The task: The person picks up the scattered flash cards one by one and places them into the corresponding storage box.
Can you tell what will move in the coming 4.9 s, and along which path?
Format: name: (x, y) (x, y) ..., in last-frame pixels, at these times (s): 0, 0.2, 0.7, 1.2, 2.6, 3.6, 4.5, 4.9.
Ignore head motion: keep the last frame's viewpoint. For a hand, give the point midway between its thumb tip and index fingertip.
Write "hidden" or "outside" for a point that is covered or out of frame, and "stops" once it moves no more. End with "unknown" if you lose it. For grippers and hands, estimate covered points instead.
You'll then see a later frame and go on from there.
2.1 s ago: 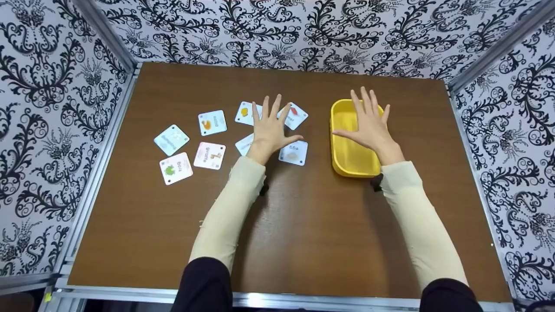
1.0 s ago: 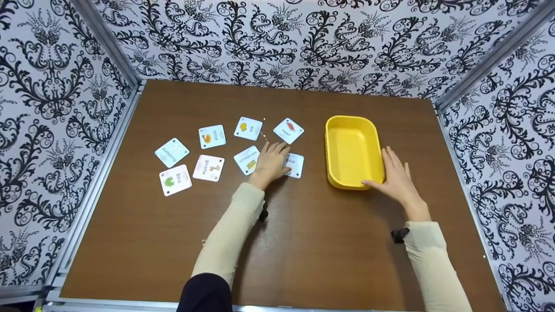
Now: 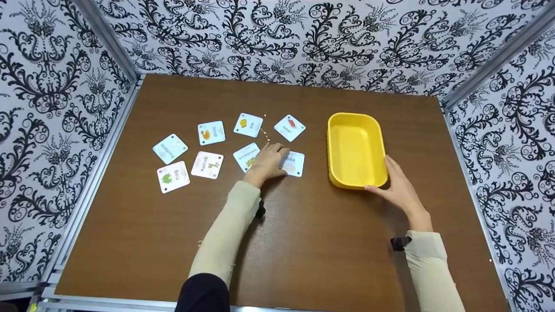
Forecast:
light blue egg flash card: (292, 164) (292, 165) (292, 159) (290, 154) (335, 152) (357, 166) (359, 173) (357, 173)
left hand: (290, 164) (289, 165) (288, 158) (288, 152) (327, 148) (353, 159) (353, 159) (336, 146)

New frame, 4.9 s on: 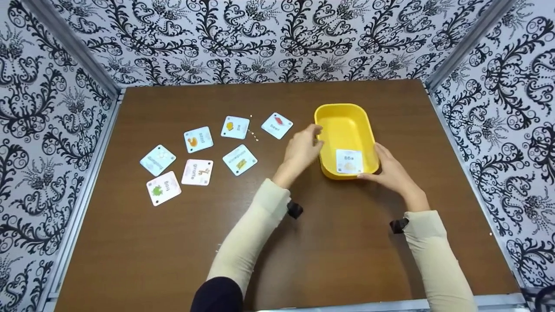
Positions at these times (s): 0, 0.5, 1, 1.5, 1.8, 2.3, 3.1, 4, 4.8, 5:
light blue homework flash card: (240, 160) (240, 160) (240, 160) (240, 160) (240, 160) (242, 161) (241, 161) (243, 161) (247, 156) (250, 154)
left hand: (324, 137) (285, 139) (254, 147) (240, 153) (236, 156) (233, 159) (234, 162) (238, 166) (242, 162) (245, 161)

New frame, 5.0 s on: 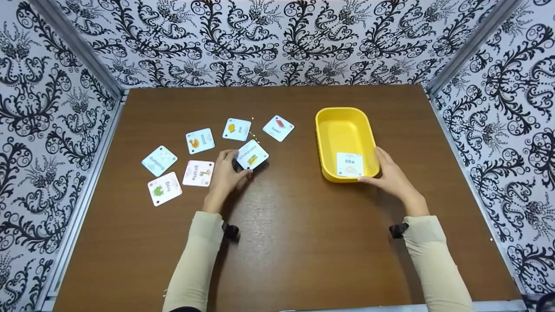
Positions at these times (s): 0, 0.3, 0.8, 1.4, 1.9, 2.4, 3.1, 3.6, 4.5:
light blue homework flash card: (251, 155) (258, 153) (273, 152) (293, 152) (309, 153) (326, 157) (345, 161) (341, 166) (341, 165)
left hand: (246, 163) (252, 160) (267, 157) (286, 158) (303, 160) (320, 162) (340, 164) (338, 165) (269, 160)

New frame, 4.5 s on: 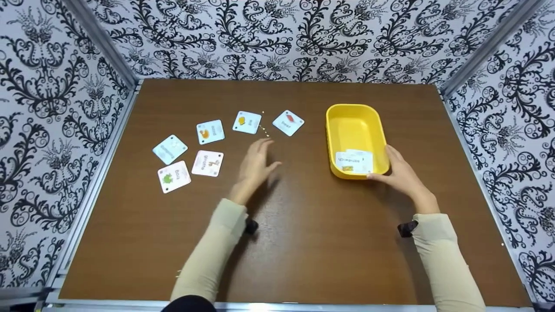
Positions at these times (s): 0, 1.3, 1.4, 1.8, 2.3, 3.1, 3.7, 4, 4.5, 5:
pink frog flash card: (174, 177) (174, 177) (174, 177) (175, 175) (174, 177) (171, 179) (181, 173) (184, 173) (190, 173) (196, 173)
left hand: (277, 153) (175, 174) (174, 174) (172, 178) (168, 179) (158, 178) (166, 172) (170, 172) (177, 173) (182, 173)

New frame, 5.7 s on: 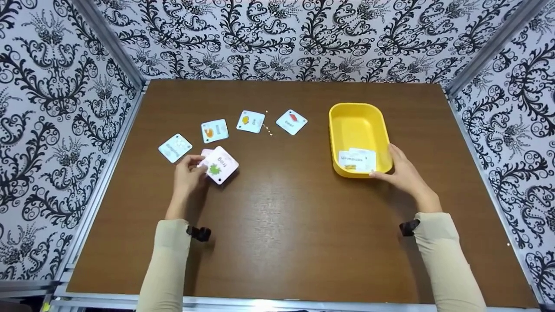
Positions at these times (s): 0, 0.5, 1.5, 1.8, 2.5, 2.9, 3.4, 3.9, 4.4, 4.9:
pink frog flash card: (219, 165) (238, 161) (285, 150) (296, 148) (318, 147) (327, 150) (333, 154) (334, 154) (336, 155) (351, 157)
left hand: (206, 165) (226, 160) (274, 147) (285, 144) (307, 143) (320, 146) (325, 149) stops

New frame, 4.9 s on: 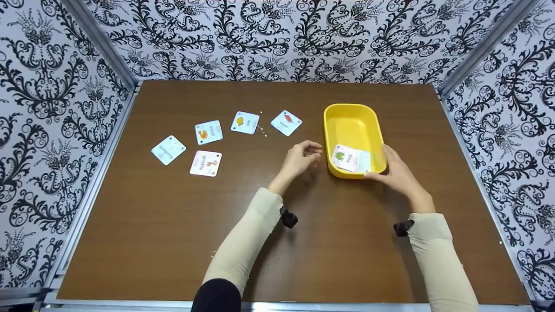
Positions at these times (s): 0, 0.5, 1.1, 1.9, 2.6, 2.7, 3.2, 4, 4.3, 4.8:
left hand: (322, 153) (314, 155) (299, 155) (263, 155) (226, 158) (221, 158) (203, 160) (199, 169) stops

